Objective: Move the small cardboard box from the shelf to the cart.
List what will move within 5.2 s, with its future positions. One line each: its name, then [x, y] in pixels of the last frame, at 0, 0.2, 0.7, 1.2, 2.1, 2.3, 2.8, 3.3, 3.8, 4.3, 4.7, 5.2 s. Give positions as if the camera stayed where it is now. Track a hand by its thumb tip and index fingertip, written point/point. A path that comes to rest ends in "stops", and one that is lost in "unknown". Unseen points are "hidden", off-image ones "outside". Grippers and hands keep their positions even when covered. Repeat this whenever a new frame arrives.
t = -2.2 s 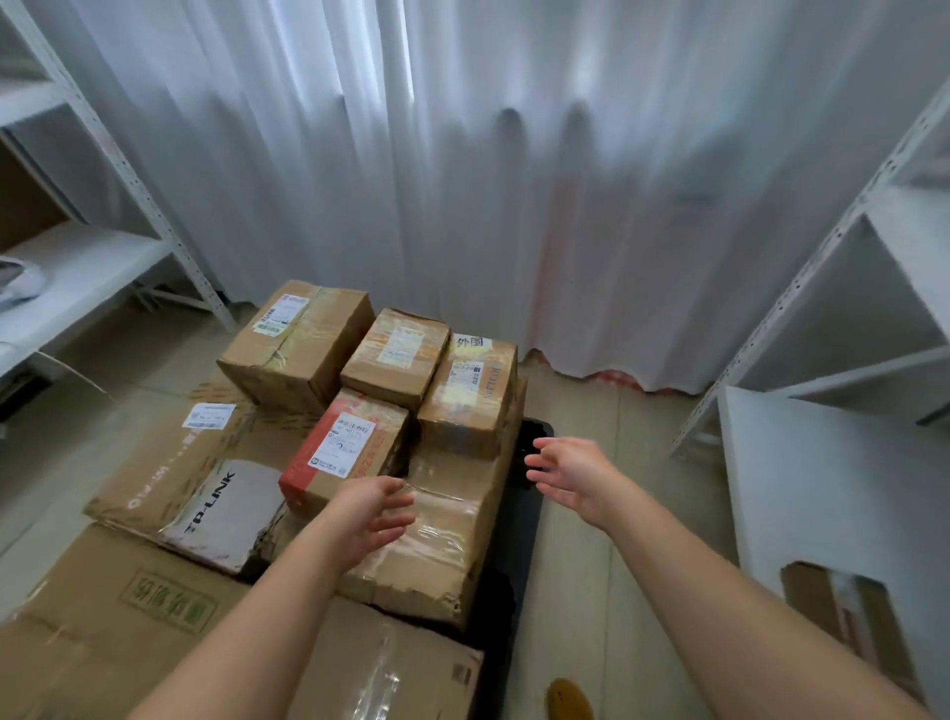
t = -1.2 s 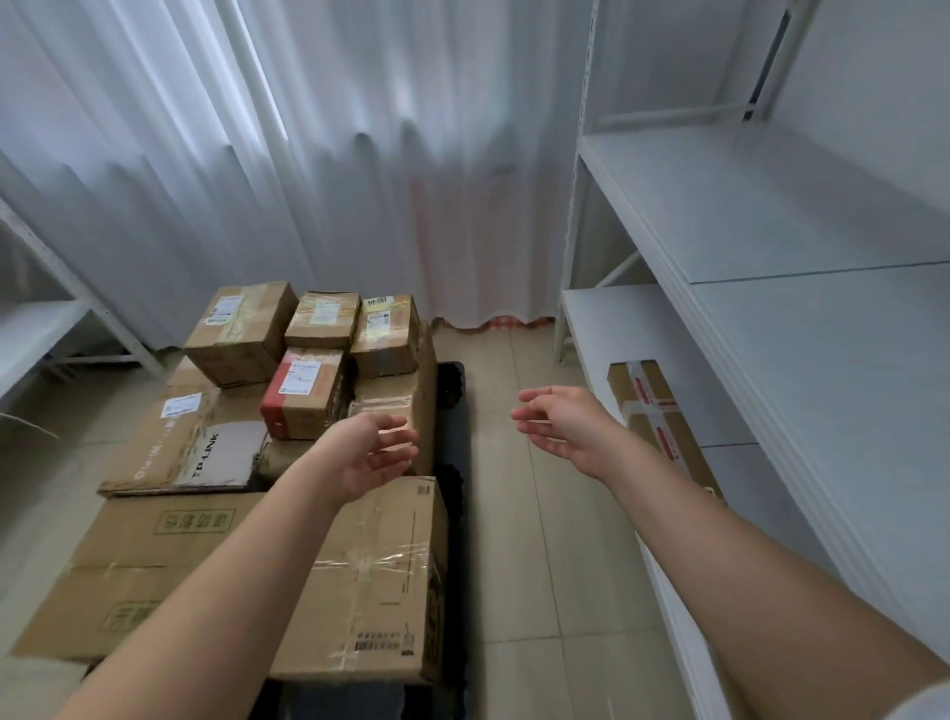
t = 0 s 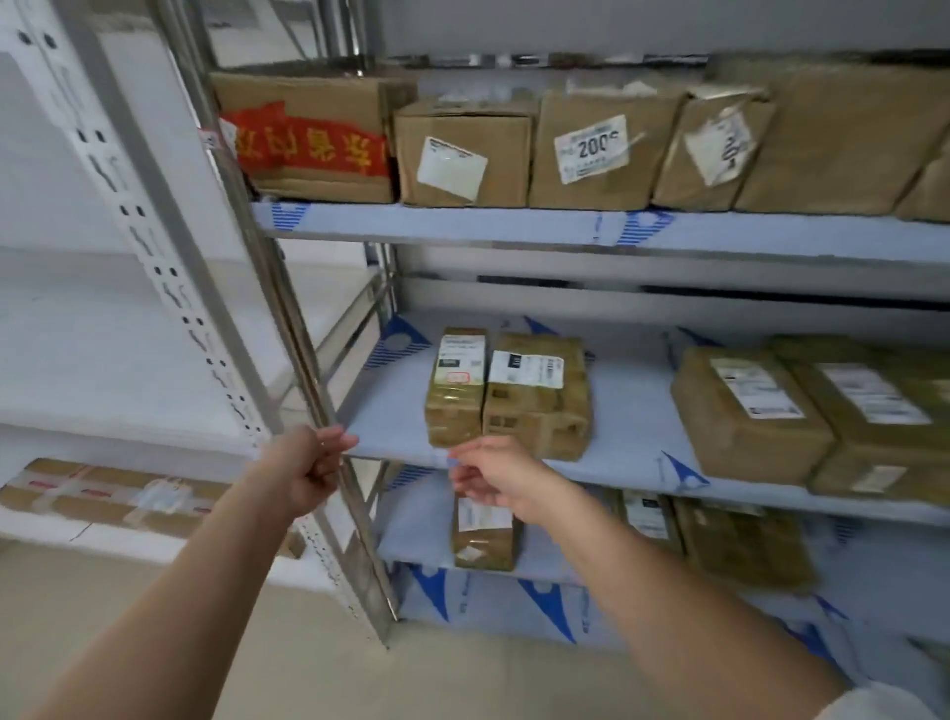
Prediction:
oblong brown cardboard box with white shipping label: [868, 419] [868, 419] [868, 419] [870, 414] [865, 425] [863, 442] [878, 497] outside outside outside outside outside
left hand: [321, 451]/[343, 434] [478, 439]/[505, 422] [638, 368]/[650, 373] [847, 432]/[846, 436] [843, 422]/[827, 406] [835, 435]/[813, 415] [846, 493]/[829, 505] outside/[944, 660] outside outside outside outside
right hand: [460, 459]/[449, 460] [615, 440]/[602, 435] [805, 422]/[783, 394] [949, 426]/outside [932, 446]/outside [944, 456]/[949, 477] [948, 539]/[942, 559] outside outside outside outside outside

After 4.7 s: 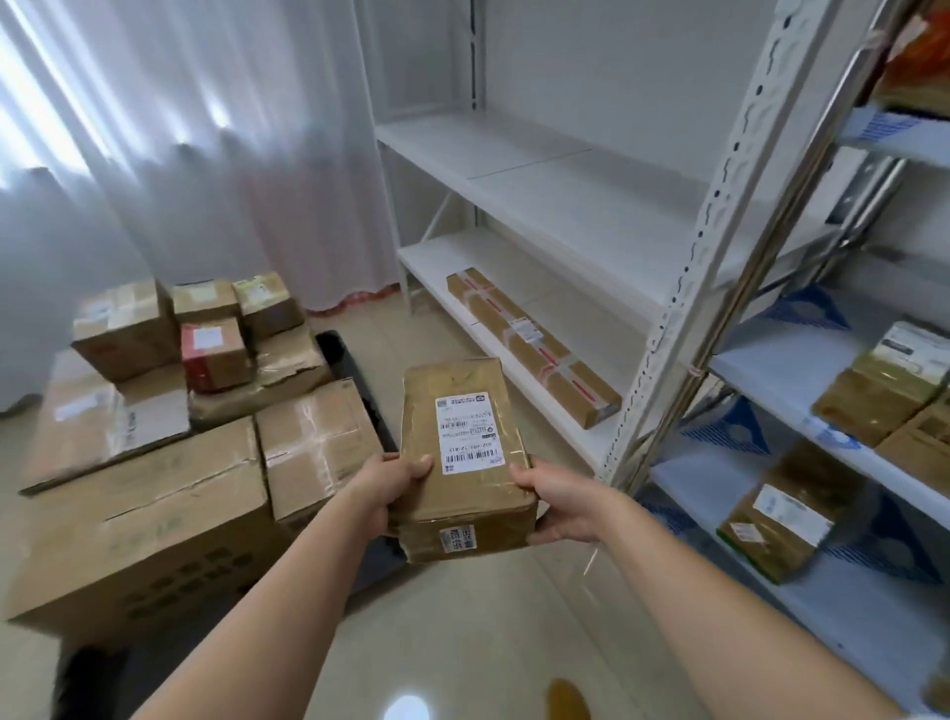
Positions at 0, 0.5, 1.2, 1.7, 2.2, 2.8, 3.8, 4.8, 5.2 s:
oblong brown cardboard box with white shipping label: [462, 457] [405, 335] [282, 306] [287, 310] [279, 326] [276, 337] stops
left hand: [438, 458]/[412, 465] [385, 327]/[369, 347] [254, 299]/[256, 310] [271, 314]/[270, 335] [268, 334]/[268, 340] [266, 342]/[265, 348] [246, 321]/[252, 323] [271, 311]/[282, 311] [412, 300]/[418, 304]
right hand: [506, 470]/[498, 466] [440, 329]/[436, 337] [313, 296]/[306, 300] [307, 297]/[305, 301] [295, 319]/[297, 324] [300, 339]/[302, 338] [303, 301]/[303, 305] [368, 302]/[359, 302] [510, 317]/[494, 311]

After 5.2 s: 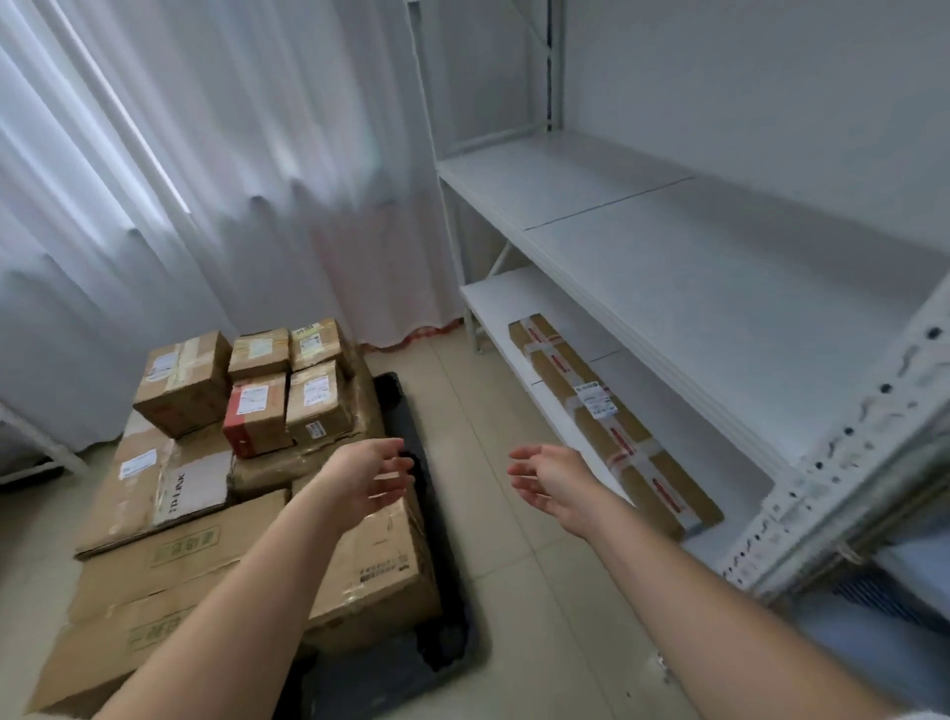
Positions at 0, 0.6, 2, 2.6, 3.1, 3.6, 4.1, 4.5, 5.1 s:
left hand: [397, 450]/[409, 449] outside unknown
right hand: [538, 468]/[515, 461] outside unknown

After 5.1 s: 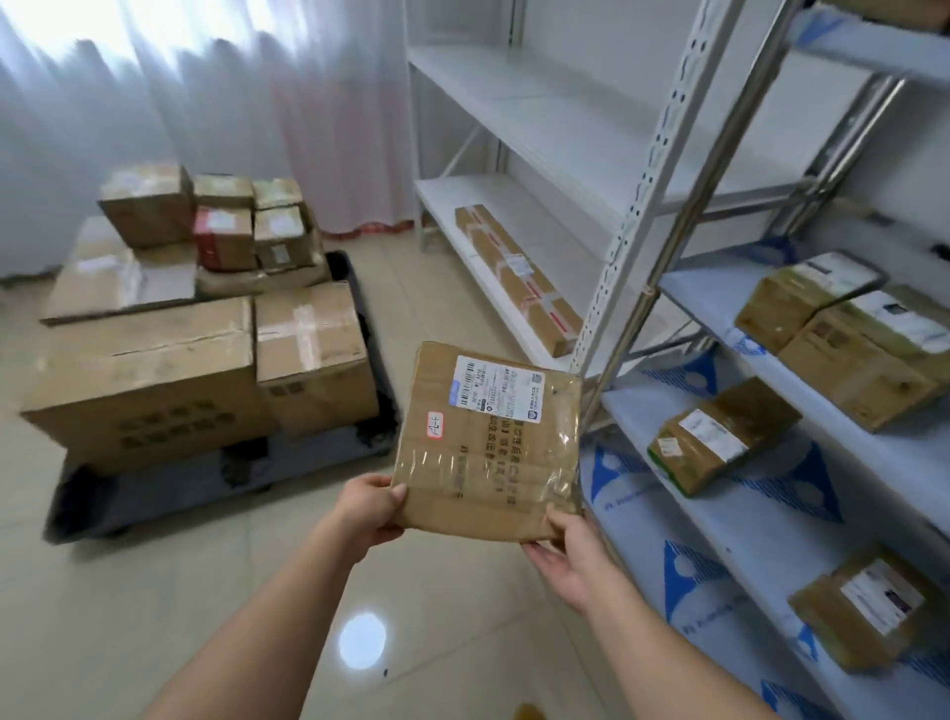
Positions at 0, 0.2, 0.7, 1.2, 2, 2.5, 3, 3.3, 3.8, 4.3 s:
flat square cardboard box with small red sticker: [488, 442] [425, 397] [328, 302] [237, 288] [208, 252] [133, 242] [115, 242] [133, 242] stops
left hand: [403, 487]/[401, 485] [345, 449]/[344, 450] [269, 341]/[266, 349] [172, 307]/[180, 321] [159, 273]/[160, 286] [81, 272]/[92, 282] [65, 271]/[74, 278] [89, 264]/[94, 272] [101, 268]/[99, 266] [97, 277]/[98, 281]
right hand: [537, 512]/[554, 503] [480, 450]/[491, 441] [384, 333]/[394, 340] [291, 312]/[301, 324] [253, 269]/[257, 277] [184, 254]/[202, 264] [160, 253]/[165, 259] [174, 253]/[177, 260] [188, 253]/[198, 249] [188, 264]/[188, 263]

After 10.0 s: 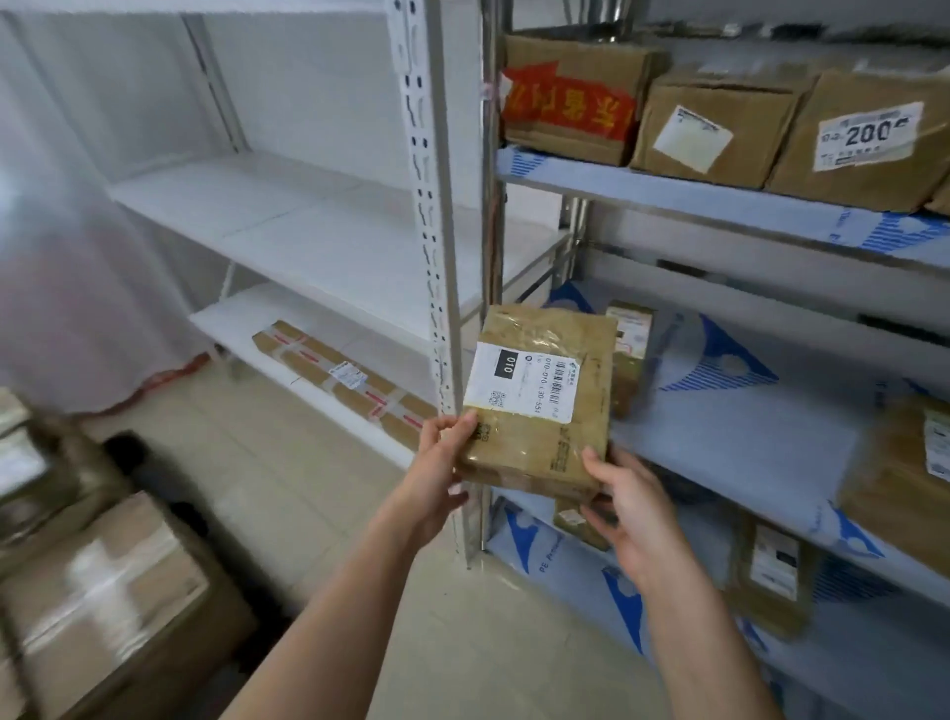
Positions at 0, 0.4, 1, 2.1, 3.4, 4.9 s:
yellow-taped cardboard box with black 010 label: [537, 401] [197, 513] outside outside outside outside
left hand: [479, 417]/[476, 427] [109, 542]/[160, 553] outside outside outside outside
right hand: [578, 452]/[578, 433] [244, 524]/[267, 512] outside outside outside outside

